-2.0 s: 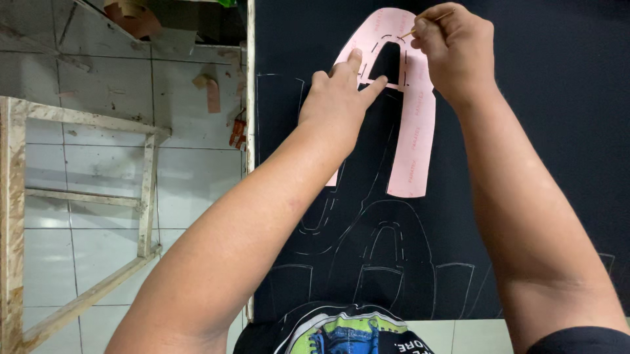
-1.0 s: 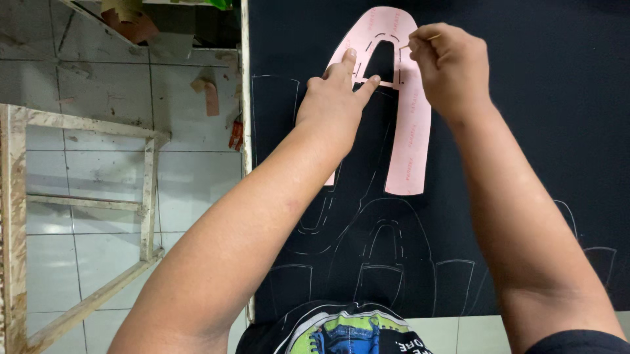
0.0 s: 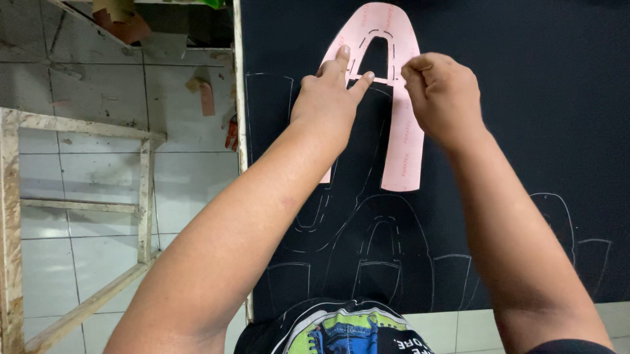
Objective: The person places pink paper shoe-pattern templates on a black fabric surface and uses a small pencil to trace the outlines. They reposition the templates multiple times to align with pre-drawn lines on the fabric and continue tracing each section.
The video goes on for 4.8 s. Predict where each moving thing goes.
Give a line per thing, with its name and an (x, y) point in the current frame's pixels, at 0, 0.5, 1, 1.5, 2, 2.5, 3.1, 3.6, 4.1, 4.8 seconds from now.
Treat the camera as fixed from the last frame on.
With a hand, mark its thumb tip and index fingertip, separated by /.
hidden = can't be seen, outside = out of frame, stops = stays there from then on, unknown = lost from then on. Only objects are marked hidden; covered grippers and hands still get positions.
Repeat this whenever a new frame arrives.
pink U-shaped paper shoe template: (399, 86) (399, 86) (399, 86) (399, 86) (399, 86) (399, 86) (503, 151) (587, 220) (544, 213) (484, 185)
small thin yellow pencil: (411, 69) (422, 66) (419, 72) (393, 69) (365, 66) hidden hidden hidden hidden (519, 163)
left hand: (330, 121)/(370, 72) (328, 120)/(369, 71) (328, 110)/(341, 81) (317, 124)/(336, 87) (308, 145)/(337, 88) (310, 153)/(339, 85) (326, 197)/(312, 154) (292, 191)/(291, 171) (298, 198)/(280, 169) (398, 196)/(390, 156)
right hand: (404, 63)/(411, 64) (409, 66)/(409, 65) (408, 64)/(409, 65) (400, 55)/(404, 55) (356, 59)/(357, 54) (424, 49)/(409, 39) (495, 189)/(490, 186) outside/(629, 216) (563, 201)/(565, 193) (492, 164)/(495, 159)

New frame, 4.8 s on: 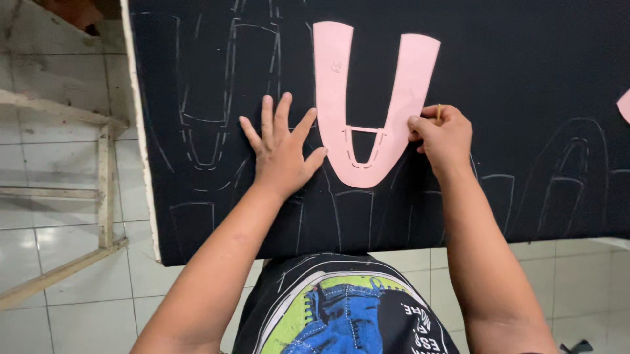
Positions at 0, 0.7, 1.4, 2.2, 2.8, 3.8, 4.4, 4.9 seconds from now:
left hand: (324, 153)/(313, 113) (325, 150)/(316, 119) (323, 151)/(316, 121) (323, 151)/(314, 122) (325, 152)/(316, 123) (308, 140)/(315, 122) (322, 149)/(317, 121) (329, 155)/(315, 123)
right hand: (413, 116)/(417, 112) (409, 114)/(416, 112) (409, 116)/(414, 117) (421, 118)/(425, 102) stops

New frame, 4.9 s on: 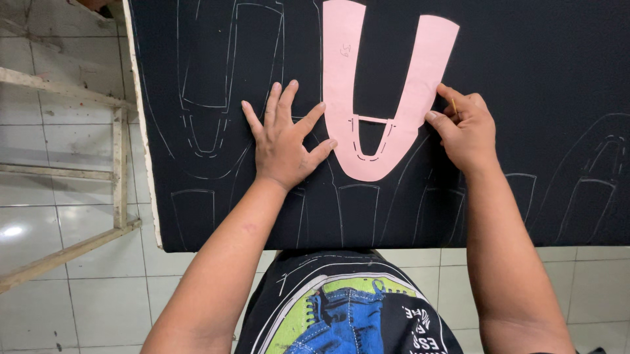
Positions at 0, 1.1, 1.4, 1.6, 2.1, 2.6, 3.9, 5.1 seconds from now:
small thin yellow pencil: (455, 106) (454, 105) (454, 105) (453, 105) (455, 106) (455, 106) (457, 104) (478, 45)
right hand: (429, 115)/(438, 89) (433, 110)/(438, 87) (434, 110)/(439, 86) (434, 110)/(438, 85) (435, 110)/(439, 84) (437, 108)/(441, 84) (429, 120)/(440, 85) (446, 66)/(461, 12)

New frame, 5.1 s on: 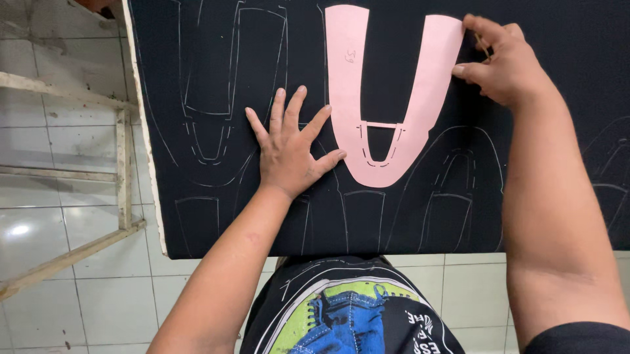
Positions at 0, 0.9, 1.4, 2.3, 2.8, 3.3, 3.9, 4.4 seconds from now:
small thin yellow pencil: (483, 47) (487, 53) (455, 124) (472, 65) (473, 50) (475, 51) (474, 49) hidden
left hand: (346, 157)/(329, 112) (345, 153)/(328, 111) (344, 156)/(328, 112) (344, 160)/(322, 109) (349, 165)/(326, 110) (349, 165)/(326, 109) (348, 164)/(326, 109) (347, 163)/(349, 141)
right hand: (451, 69)/(466, 13) (455, 65)/(478, 26) (432, 137)/(442, 105) (444, 69)/(462, 35) (438, 61)/(461, 18) (441, 63)/(462, 21) (440, 62)/(461, 20) (411, 35)/(407, 32)

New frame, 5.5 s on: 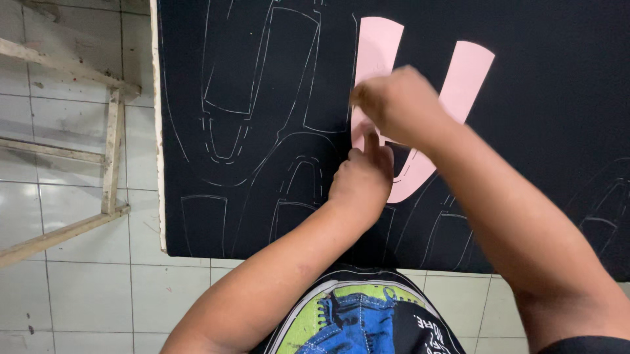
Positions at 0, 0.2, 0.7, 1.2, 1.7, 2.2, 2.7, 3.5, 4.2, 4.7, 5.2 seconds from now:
small thin yellow pencil: hidden (362, 53) (364, 34) (367, 14) (388, 18) (415, 24) (403, 59) (391, 136) (385, 151) (401, 173) hidden
left hand: (382, 158)/(368, 139) (373, 155)/(364, 126) (357, 146)/(360, 89) (357, 139)/(363, 84) (355, 149)/(360, 83) (351, 135)/(368, 75) (349, 165)/(369, 75) (351, 162)/(362, 71) (349, 159)/(361, 73) (348, 155)/(359, 70) (345, 149)/(359, 72)
right hand: (354, 99)/(355, 98) (357, 51)/(361, 50) (353, 15)/(358, 11) outside (389, 9)/(388, 5) (409, 13)/(411, 12) (395, 58)/(398, 55) (391, 137)/(392, 132) (388, 163)/(388, 155) (397, 175)/(401, 172) (399, 169)/(403, 167)

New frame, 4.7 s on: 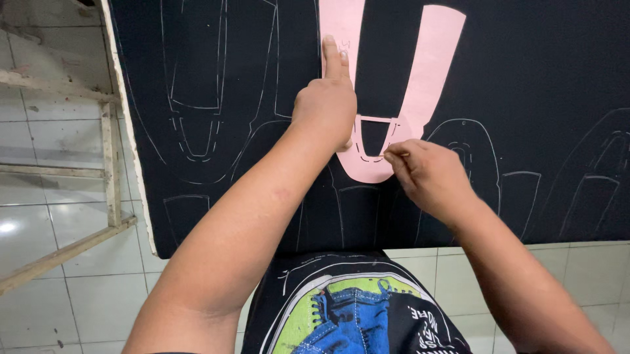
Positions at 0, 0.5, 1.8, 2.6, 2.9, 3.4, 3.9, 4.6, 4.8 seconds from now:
small thin yellow pencil: (390, 154) hidden hidden (425, 30) (428, 20) (432, 3) (459, 7) (451, 82) (446, 92)
left hand: (334, 142)/(335, 51) (330, 136)/(335, 52) (348, 108)/(339, 64) (360, 123)/(409, 81) (358, 124)/(410, 82) (358, 126)/(409, 79) (356, 121)/(411, 79) (358, 123)/(411, 80) (353, 131)/(405, 84)
right hand: (386, 157)/(391, 154) (387, 151)/(392, 148) (417, 88)/(422, 87) (427, 23)/(428, 25) (428, 18)/(428, 22) outside outside (459, 75)/(454, 78) (453, 89)/(451, 89)

